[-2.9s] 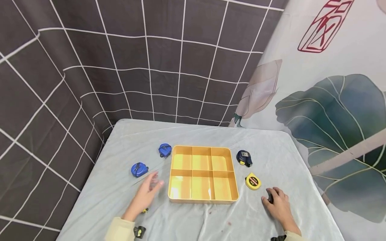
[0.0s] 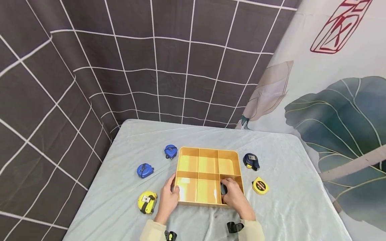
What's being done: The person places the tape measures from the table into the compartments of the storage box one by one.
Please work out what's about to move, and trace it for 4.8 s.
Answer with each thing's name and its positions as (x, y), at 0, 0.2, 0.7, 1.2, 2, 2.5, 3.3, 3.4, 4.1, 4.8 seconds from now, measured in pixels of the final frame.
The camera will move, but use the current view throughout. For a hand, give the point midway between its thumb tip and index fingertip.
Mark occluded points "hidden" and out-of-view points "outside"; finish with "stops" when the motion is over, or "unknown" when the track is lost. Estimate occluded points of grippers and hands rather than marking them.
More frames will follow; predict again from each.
small yellow tape measure with round black label: (261, 186) (261, 186) (261, 186) (261, 186) (260, 187) (260, 183) (214, 184) (211, 185) (205, 189) (205, 191)
right hand: (224, 189) (226, 190) (226, 191) (242, 178) (261, 185) (259, 180) (212, 184) (210, 186) (203, 191) (203, 192)

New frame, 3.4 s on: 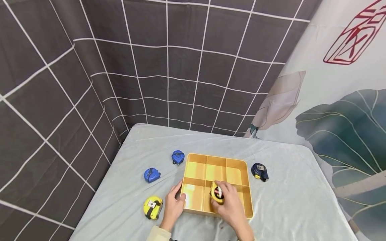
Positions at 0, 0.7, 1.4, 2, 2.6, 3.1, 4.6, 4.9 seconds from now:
small yellow tape measure with round black label: (218, 192) (211, 197) stops
navy-black tape measure: (259, 171) (259, 171) (259, 171) (259, 171) (259, 167) (257, 168) (250, 165) (233, 171)
right hand: (216, 193) (210, 198) (209, 199) (212, 191) (255, 164) (256, 167) (247, 165) (228, 172)

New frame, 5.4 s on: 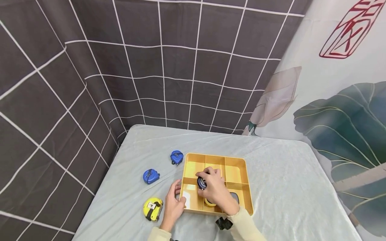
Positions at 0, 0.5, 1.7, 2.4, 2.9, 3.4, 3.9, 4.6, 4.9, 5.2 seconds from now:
navy-black tape measure: (203, 182) (188, 186) (186, 195) (192, 196) stops
large yellow tape measure with black strap: (153, 209) (153, 209) (153, 209) (153, 209) (153, 209) (153, 209) (153, 209) (155, 206) (157, 201) (166, 186)
left hand: (184, 190) (182, 189) (184, 200) (185, 199) (185, 198) (184, 197) (166, 201) (159, 206) (161, 200) (171, 184)
right hand: (199, 184) (185, 188) (186, 198) (200, 186) (254, 187) (253, 191) stops

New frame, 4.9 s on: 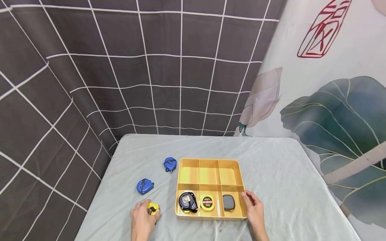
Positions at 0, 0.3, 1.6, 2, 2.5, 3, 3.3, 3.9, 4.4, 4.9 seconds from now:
large yellow tape measure with black strap: (152, 210) (160, 193) (237, 170) (234, 176) (233, 179) (231, 179) (229, 178) stops
left hand: (156, 209) (166, 191) (243, 170) (240, 178) (236, 180) (235, 181) (236, 181) (228, 194) (170, 197) (142, 190)

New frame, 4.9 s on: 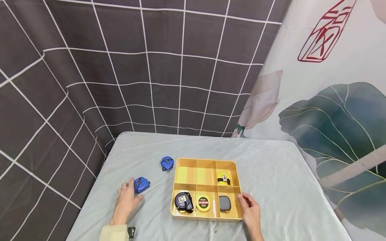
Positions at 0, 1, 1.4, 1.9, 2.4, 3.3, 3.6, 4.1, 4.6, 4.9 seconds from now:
blue tape measure: (141, 185) (144, 182) (145, 181) (154, 172) (186, 166) (211, 171) (212, 173) (209, 175) (206, 177) (204, 178)
left hand: (139, 188) (149, 181) (150, 181) (159, 172) (192, 167) (218, 175) (217, 177) (215, 179) (214, 178) (205, 159)

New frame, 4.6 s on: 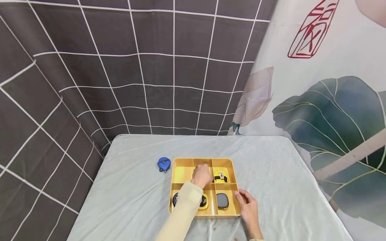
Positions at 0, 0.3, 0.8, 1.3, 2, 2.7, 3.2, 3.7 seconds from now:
blue tape measure: (164, 164) (164, 164) (164, 164) (166, 163) (166, 160) (179, 159) (187, 168) (187, 177)
left hand: (211, 176) (201, 158) (170, 156) (171, 162) (169, 159) (184, 158) (192, 169) (190, 177)

